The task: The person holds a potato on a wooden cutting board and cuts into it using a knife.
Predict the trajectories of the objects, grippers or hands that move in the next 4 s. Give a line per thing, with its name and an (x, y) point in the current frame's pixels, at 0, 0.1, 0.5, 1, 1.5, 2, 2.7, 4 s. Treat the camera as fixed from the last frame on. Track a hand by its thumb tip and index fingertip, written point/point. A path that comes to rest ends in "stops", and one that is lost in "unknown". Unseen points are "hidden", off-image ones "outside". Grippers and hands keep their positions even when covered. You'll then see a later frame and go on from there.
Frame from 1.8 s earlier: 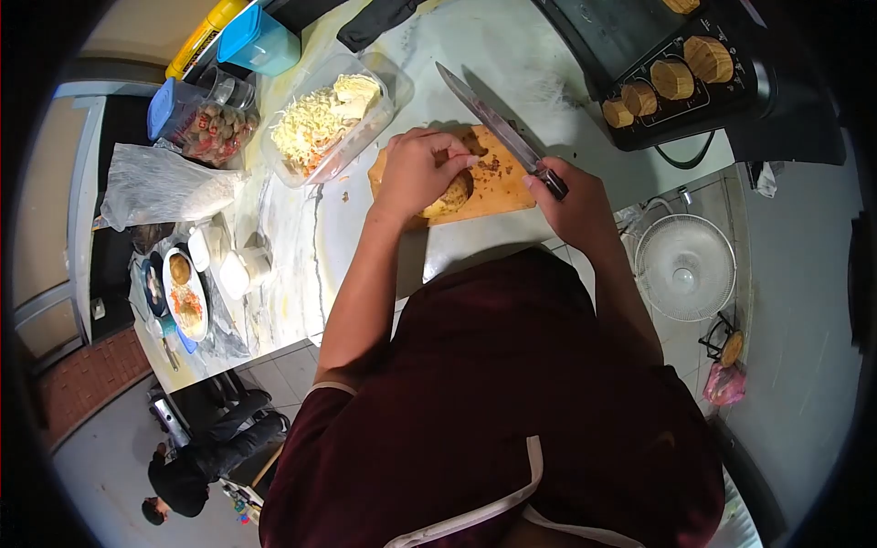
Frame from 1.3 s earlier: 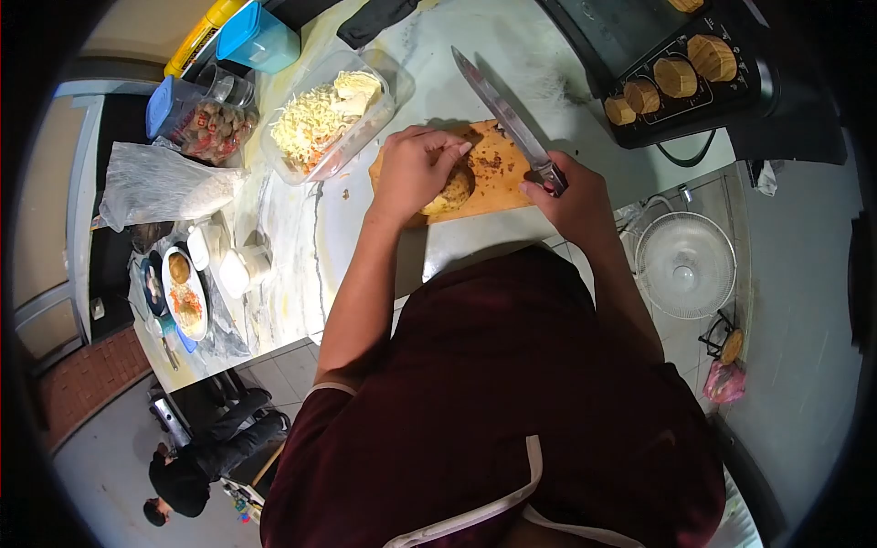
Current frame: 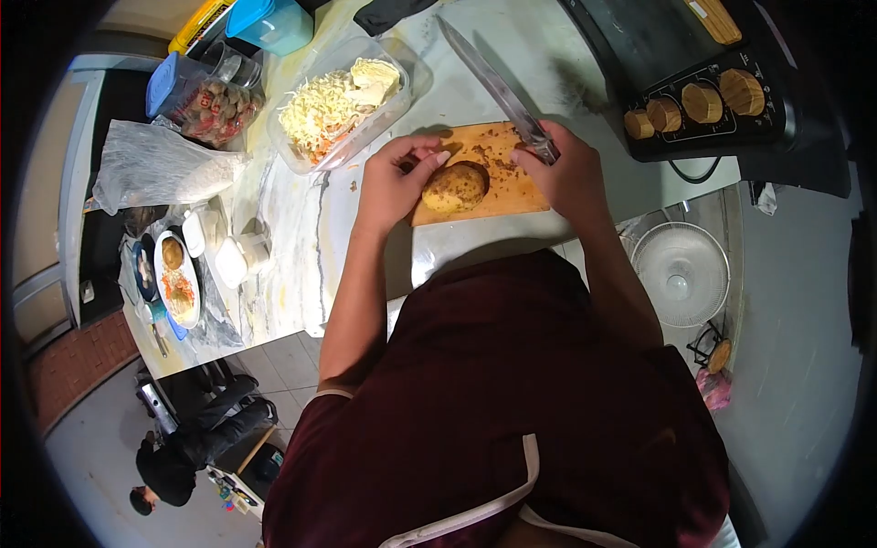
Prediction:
large kitchen knife: (503, 93) (500, 96) (503, 97) (520, 99) (531, 101) (537, 117) (541, 138) (566, 119)
left hand: (441, 145)/(438, 148) (434, 151)/(431, 151) (436, 156)/(430, 156) (436, 157)/(428, 158) (424, 154)/(428, 157) (339, 159)/(366, 182) (158, 492)/(143, 473) outside
right hand: (517, 157)/(532, 122) (520, 158)/(533, 125) (519, 160)/(533, 154) (526, 162)/(543, 151) (529, 174)/(543, 156) (532, 180)/(546, 171) (520, 200)/(537, 197) (566, 182)/(577, 176)

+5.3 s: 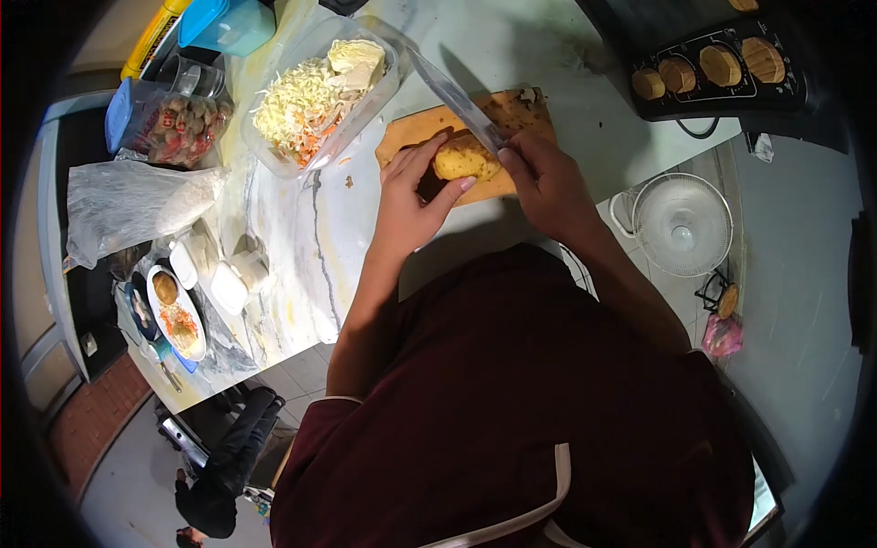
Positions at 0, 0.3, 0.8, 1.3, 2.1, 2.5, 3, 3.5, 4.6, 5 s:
large kitchen knife: (466, 110) (460, 117) (478, 110) (471, 114) (484, 102) (473, 106) (470, 102) (472, 101) (461, 116) (480, 104)
right hand: (509, 154)/(511, 152) (498, 157)/(499, 151) (501, 154)/(508, 160) (501, 154)/(509, 161) (504, 150)/(508, 155) (502, 145)/(506, 155) (503, 142)/(508, 154) (501, 136)/(507, 145) (498, 150)/(508, 157) (507, 142)/(518, 151)

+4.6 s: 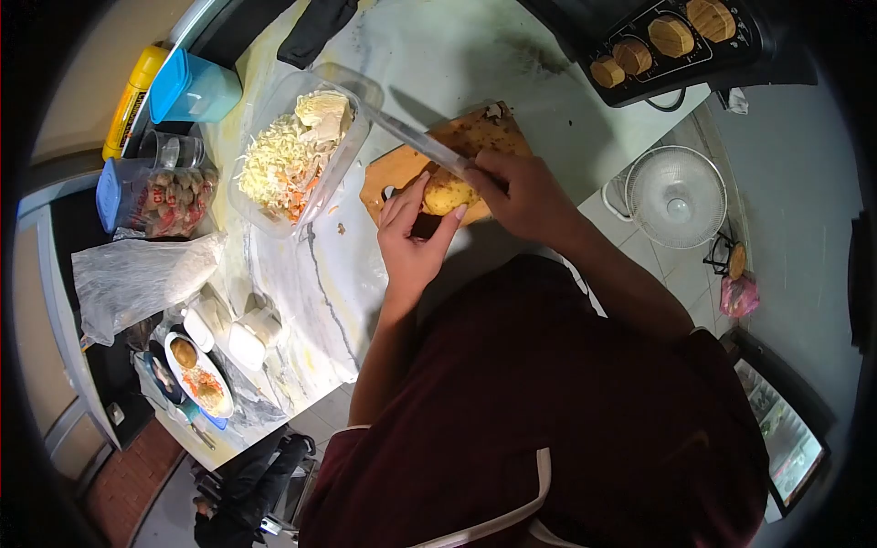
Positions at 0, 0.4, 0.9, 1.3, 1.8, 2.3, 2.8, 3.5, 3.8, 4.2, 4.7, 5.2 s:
large kitchen knife: (432, 148) (447, 132) (450, 134) (442, 143) (446, 144) (447, 137) (450, 128) (454, 129) (447, 130) stops

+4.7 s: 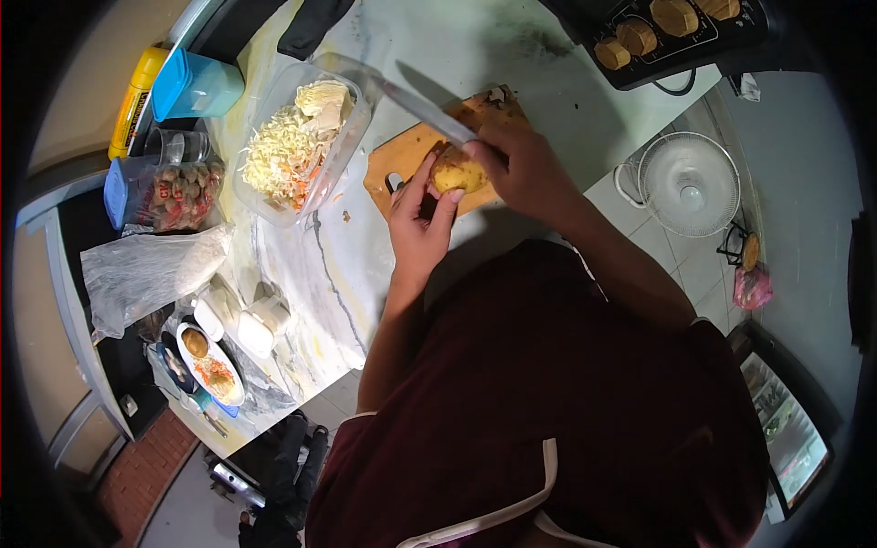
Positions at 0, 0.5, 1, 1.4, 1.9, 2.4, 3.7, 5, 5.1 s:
large kitchen knife: (438, 121) (444, 120) (456, 116) (442, 123) (475, 119) (468, 110) (433, 106) (438, 107) (445, 103)
partly peeled potato: (458, 171) (461, 168) (463, 167) (459, 172) (453, 169) (448, 167) (441, 159) stops
left hand: (460, 194)/(434, 158) (461, 195)/(434, 159) (463, 194)/(436, 160) (461, 195)/(435, 160) (443, 191)/(425, 157) (458, 190)/(421, 150) (458, 177)/(430, 144) stops
right hand: (469, 151)/(486, 156) (471, 147)/(487, 151) (481, 147)/(495, 153) (476, 152)/(492, 157) (494, 151)/(497, 150) (501, 140)/(501, 138) (467, 143)/(478, 146) (466, 145)/(480, 155) (470, 141)/(484, 151)

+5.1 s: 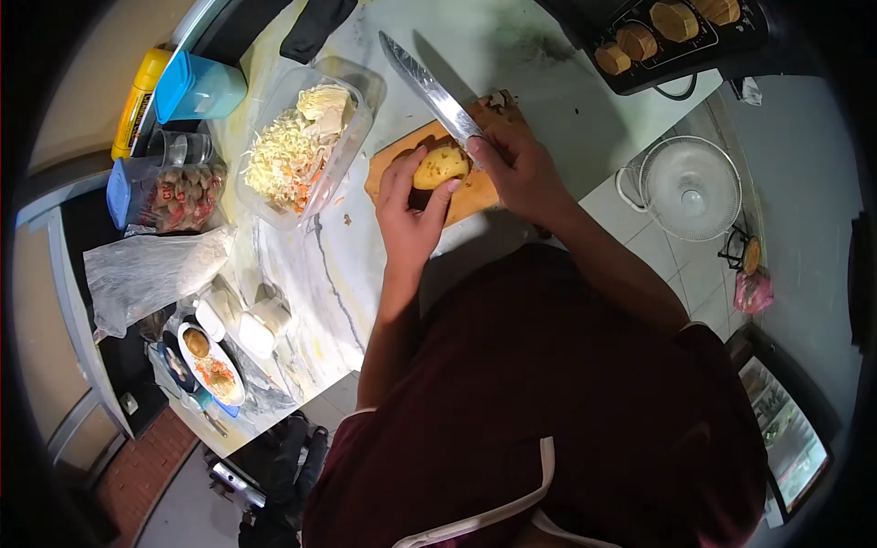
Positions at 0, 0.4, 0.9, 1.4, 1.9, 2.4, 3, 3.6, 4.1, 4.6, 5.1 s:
large kitchen knife: (445, 108) (434, 119) (438, 120) (444, 119) (447, 117) (443, 119) (452, 113) (441, 115) (428, 127) (434, 119) (438, 117)
left hand: (453, 182)/(424, 152) (457, 186)/(423, 159) (462, 190)/(426, 161) (466, 192)/(428, 162) (466, 193)/(427, 163) (463, 192)/(427, 164) (459, 190)/(425, 161) (445, 181)/(423, 150) (434, 177)/(424, 155) (441, 175)/(428, 154) (447, 177)/(430, 155)

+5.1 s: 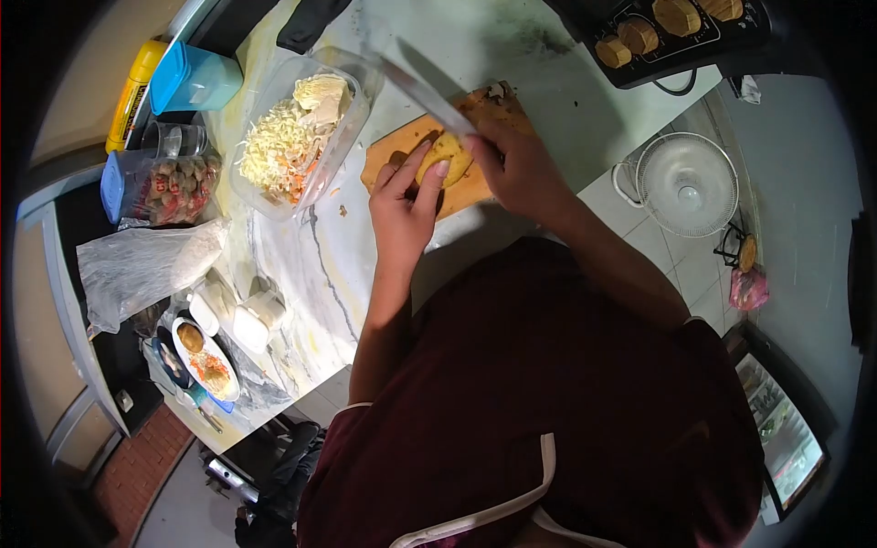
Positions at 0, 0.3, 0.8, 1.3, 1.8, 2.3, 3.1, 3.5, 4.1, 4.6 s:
left hand: (445, 167)/(428, 145) (440, 163)/(419, 138) (431, 169)/(413, 143) (440, 183)/(420, 145) stops

